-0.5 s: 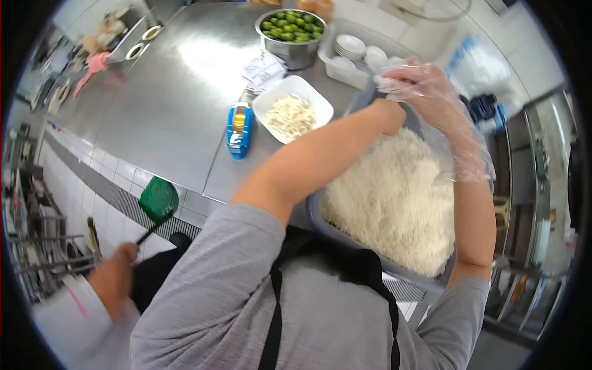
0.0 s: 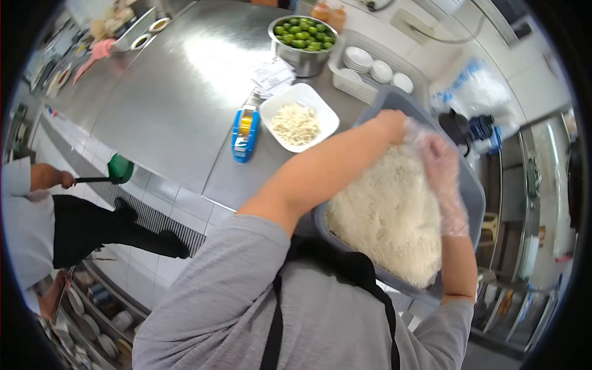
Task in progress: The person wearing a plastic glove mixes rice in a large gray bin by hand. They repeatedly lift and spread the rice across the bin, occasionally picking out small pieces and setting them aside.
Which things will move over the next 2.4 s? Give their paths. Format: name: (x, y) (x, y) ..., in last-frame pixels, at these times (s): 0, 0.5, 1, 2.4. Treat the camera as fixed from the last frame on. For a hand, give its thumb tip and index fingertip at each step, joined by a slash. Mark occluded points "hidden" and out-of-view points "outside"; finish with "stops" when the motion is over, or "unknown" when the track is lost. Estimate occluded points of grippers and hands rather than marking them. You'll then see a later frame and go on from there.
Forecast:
left hand: (399, 139)/(400, 133) (402, 136)/(403, 129) (403, 135)/(404, 127) (410, 132)/(410, 123)
right hand: (412, 148)/(414, 140) (396, 198)/(395, 183) (462, 176)/(460, 175) (406, 166)/(399, 161)

